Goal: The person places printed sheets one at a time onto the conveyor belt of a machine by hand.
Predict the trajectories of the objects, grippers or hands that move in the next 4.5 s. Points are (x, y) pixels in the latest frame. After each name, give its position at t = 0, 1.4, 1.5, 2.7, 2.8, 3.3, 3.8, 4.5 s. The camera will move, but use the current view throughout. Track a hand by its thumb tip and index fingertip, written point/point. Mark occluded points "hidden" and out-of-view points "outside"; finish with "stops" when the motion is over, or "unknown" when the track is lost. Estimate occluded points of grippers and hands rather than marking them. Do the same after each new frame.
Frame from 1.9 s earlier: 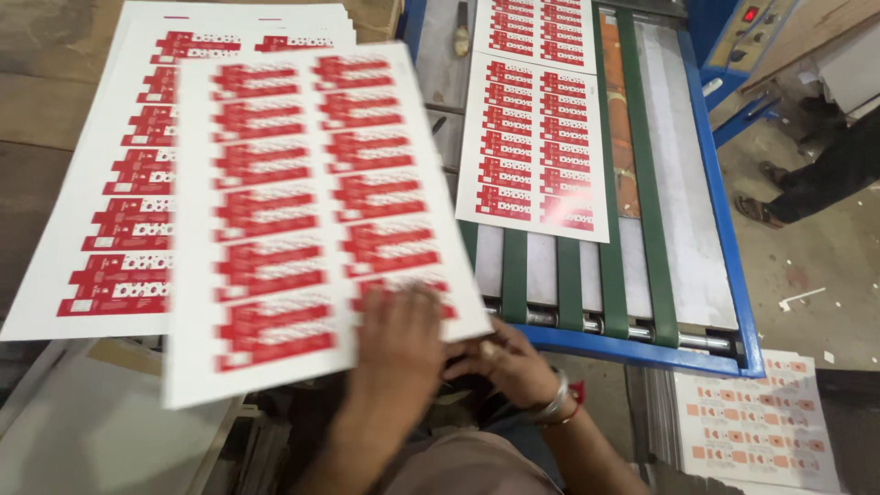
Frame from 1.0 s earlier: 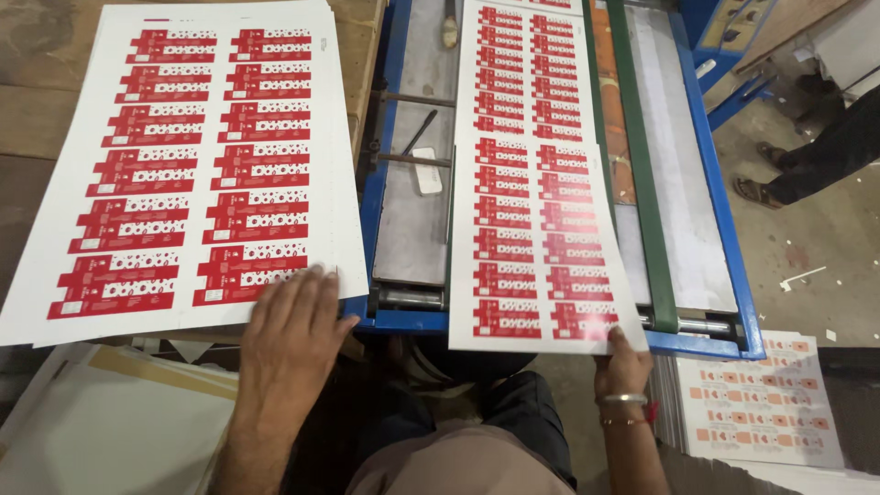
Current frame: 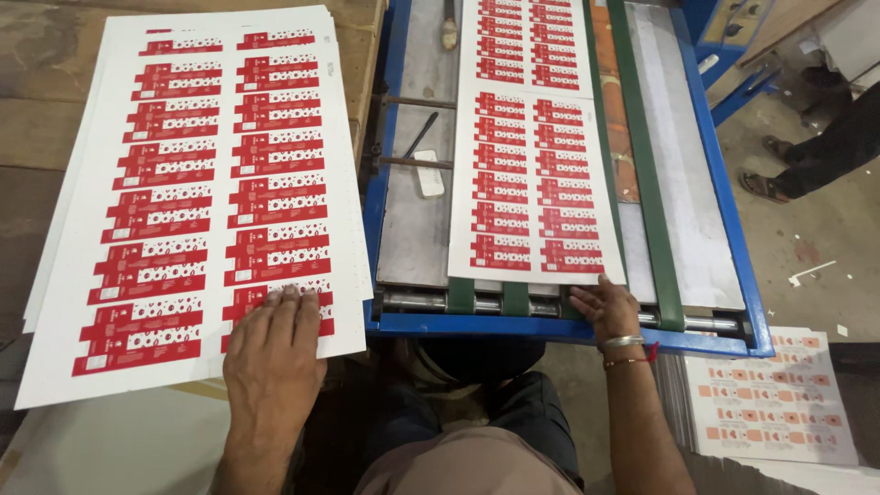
red and white printed sheet: (533, 179) outside outside outside outside outside outside hidden
red and white printed sheet: (220, 203) (537, 237) (530, 246) (539, 173) (539, 163) (570, 99) stops
red and white printed sheet: hidden (226, 181) (228, 181) (241, 200) (239, 197) (258, 206) (466, 205) (531, 242)
left hand: (306, 341)/(309, 297) (322, 303)/(323, 282) (322, 302)/(323, 286) (320, 334)/(307, 298) (319, 339)/(305, 299) (319, 326)/(315, 276) (389, 327)/(356, 280) (315, 313)/(306, 283)
right hand: (604, 277)/(597, 283) (606, 330)/(609, 322) (599, 345)/(600, 336) (585, 257)/(579, 254) (585, 259)/(575, 259) (504, 311)/(483, 297) (584, 272)/(583, 262) (589, 338)/(592, 327)

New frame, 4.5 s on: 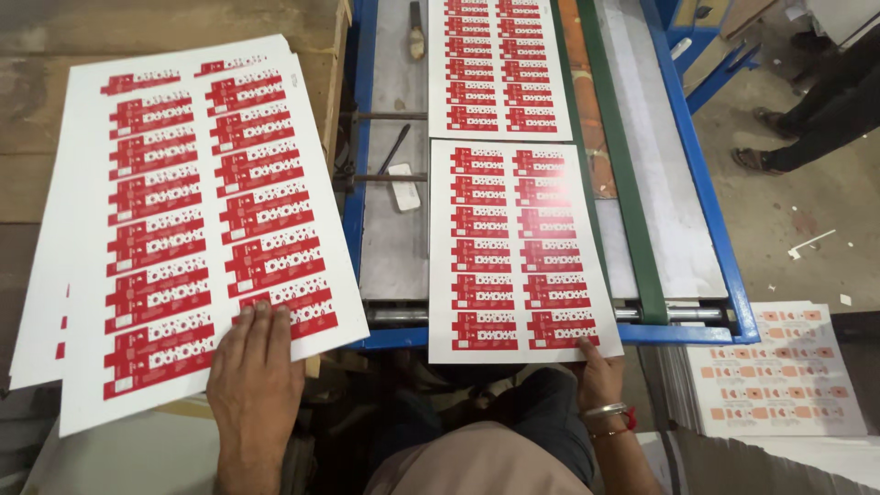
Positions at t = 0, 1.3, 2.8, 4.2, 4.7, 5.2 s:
red and white printed sheet: (516, 245) outside outside outside outside hidden
red and white printed sheet: (213, 227) (205, 216) (530, 222) (547, 109) stops
red and white printed sheet: hidden (55, 268) (195, 217) (188, 227) (175, 228) (180, 228)
left hand: (293, 341)/(280, 311) (338, 322)/(332, 286) (280, 329)/(275, 309) (274, 349)/(264, 316) (262, 359)/(249, 319) (233, 361)/(230, 312)
right hand: (581, 338)/(584, 326) (485, 299)/(464, 281) (575, 304)/(572, 301) (547, 400)/(563, 396) (550, 423)/(562, 418) (550, 413)/(556, 408)

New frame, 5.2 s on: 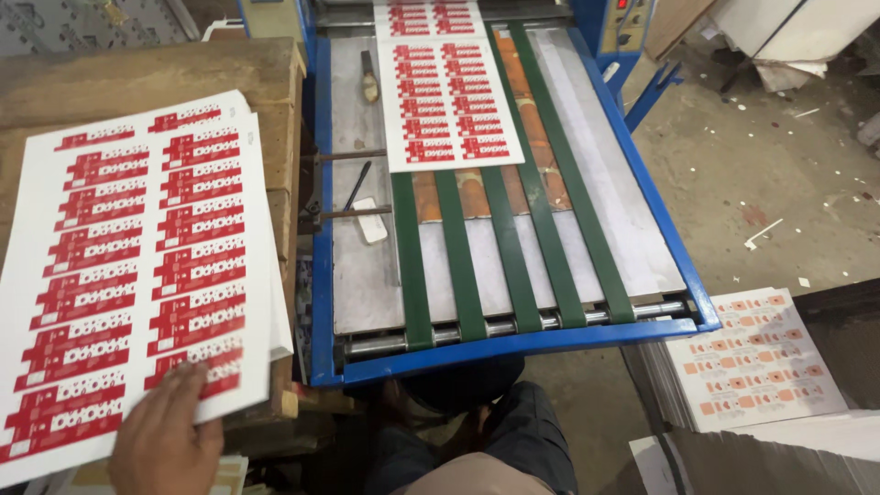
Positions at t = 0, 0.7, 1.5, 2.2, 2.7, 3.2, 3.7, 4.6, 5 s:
red and white printed sheet: (144, 282) (381, 236) (460, 151) (406, 65) stops
red and white printed sheet: hidden (144, 250) (160, 245) (158, 250) (457, 197) (465, 217) (460, 179) (365, 114) (365, 114)
red and white printed sheet: hidden hidden hidden (35, 364) (150, 257) (152, 270) (161, 275) (379, 222) (479, 231)
left hand: (208, 410)/(201, 360) (407, 382)/(371, 334) (290, 379)/(275, 344) (336, 345)/(335, 317) (262, 370)/(240, 336) (258, 373)/(250, 342) (265, 385)/(253, 348) (318, 361)/(271, 319) (259, 355)/(254, 330)
right hand: (538, 423)/(545, 418) (494, 287)/(493, 287) (521, 204)/(522, 204) (408, 351)/(377, 337) (552, 260)/(559, 251) (554, 285)/(558, 276) (541, 257)/(540, 259) (497, 281)/(497, 272) (557, 304)/(561, 299)

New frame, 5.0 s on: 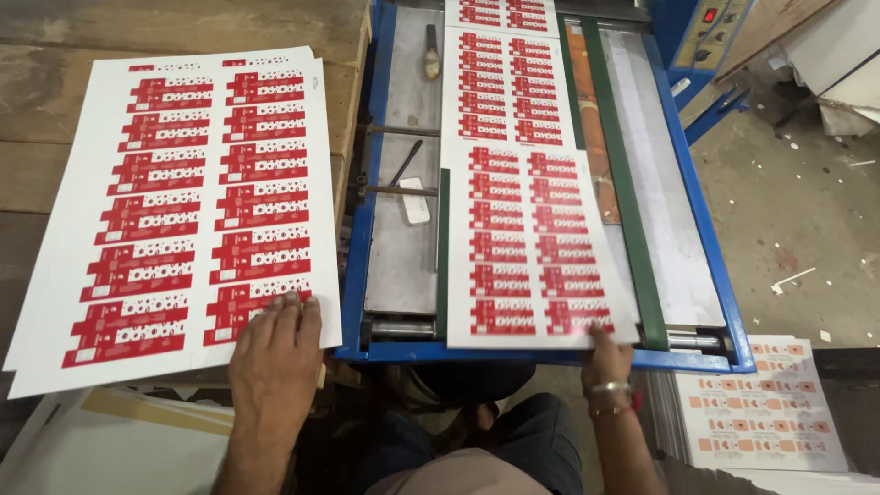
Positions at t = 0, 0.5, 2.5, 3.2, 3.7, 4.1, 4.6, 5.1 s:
red and white printed sheet: (533, 237) (529, 239) (505, 64) (505, 64) (505, 64) (505, 64) (505, 64) hidden
red and white printed sheet: (208, 209) (243, 214) (474, 232) (511, 233) (509, 186) (502, 161) (452, 64) (452, 64)
red and white printed sheet: hidden hidden hidden (199, 208) (201, 220) (190, 221) (230, 230) (455, 208)
red and white printed sheet: hidden hidden hidden hidden hidden hidden (80, 236) (183, 198)
left hand: (310, 325)/(310, 299) (309, 343)/(296, 305) (319, 294)/(312, 255) (300, 336)/(285, 302) (290, 348)/(289, 315) (293, 353)/(284, 318) (392, 335)/(385, 298) (292, 330)/(279, 293)
right hand: (594, 323)/(598, 318) (584, 323)/(588, 314) (553, 296)/(553, 302) (579, 320)/(583, 312) (570, 258)/(570, 251) (565, 250)/(559, 254) (451, 332)/(422, 310) (579, 284)/(585, 281)

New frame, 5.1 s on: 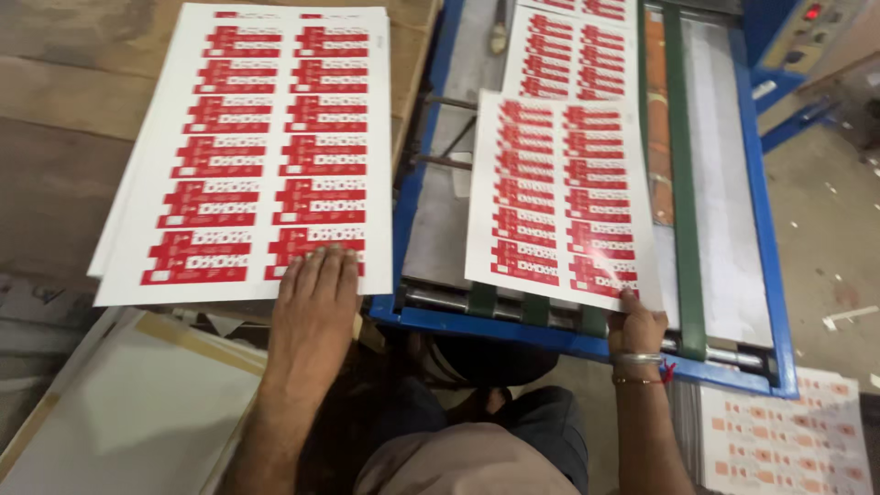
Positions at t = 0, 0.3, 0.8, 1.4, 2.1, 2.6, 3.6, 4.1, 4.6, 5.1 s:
red and white printed sheet: (561, 195) (599, 210) (626, 181) (611, 30) (611, 30) (611, 30) (611, 30) (611, 30) (611, 30) hidden
red and white printed sheet: (271, 148) (285, 146) (292, 160) (281, 161) (465, 205) (573, 235) (576, 184) (593, 18) stops
red and white printed sheet: hidden hidden hidden hidden (304, 154) (312, 140) (322, 148) (292, 155) (393, 201) (573, 219)
red and white printed sheet: hidden hidden hidden hidden hidden hidden hidden hidden (224, 162) (276, 151)
left hand: (353, 292)/(346, 253) (349, 288)/(355, 262) (345, 296)/(352, 274) (334, 309)/(336, 271) (421, 321)/(398, 277) (352, 286)/(355, 265) (352, 299)/(356, 271) (322, 292)/(320, 259) (468, 350)/(448, 298) (351, 280)/(350, 255)
right hand: (628, 290)/(634, 288) (627, 339)/(631, 330) (624, 298)/(622, 296) (611, 290)/(605, 287) (579, 288)/(573, 274) (634, 341)/(639, 333) (623, 273)/(616, 270) (584, 303)/(573, 293) (530, 289)/(516, 277) (652, 313)/(658, 303)

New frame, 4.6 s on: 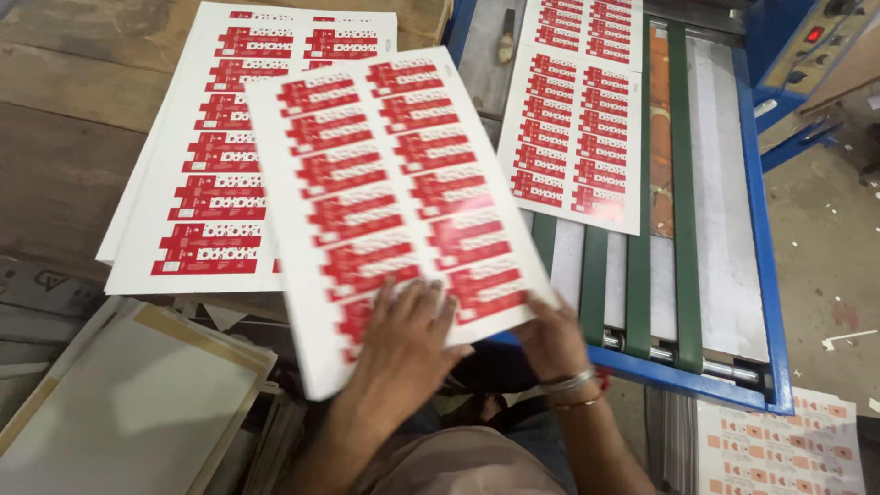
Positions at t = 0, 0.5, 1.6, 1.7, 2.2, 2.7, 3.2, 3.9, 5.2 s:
red and white printed sheet: (399, 199) (573, 225) (575, 190) (574, 182) (606, 129) stops
red and white printed sheet: (227, 158) (280, 149) (293, 159) (290, 159) (355, 184) (516, 191) (570, 254) (569, 212) (573, 126)
red and white printed sheet: hidden hidden hidden hidden (200, 151) (276, 138) (284, 144) (291, 158) (495, 199)
left hand: (466, 353)/(447, 300) (350, 280)/(350, 254) (350, 289)/(356, 270) (350, 294)/(354, 268) (432, 316)/(435, 284) (379, 296)/(364, 256) (357, 276)/(356, 262) (348, 287)/(353, 262) (395, 292)/(375, 247)
right hand: (528, 293)/(515, 280) (648, 321)/(655, 311) (627, 289)/(617, 293) (627, 294)/(620, 296) (520, 326)/(496, 299) (604, 299)/(604, 288) (624, 362)/(626, 354) (619, 307)/(620, 298) (604, 291)/(600, 283)

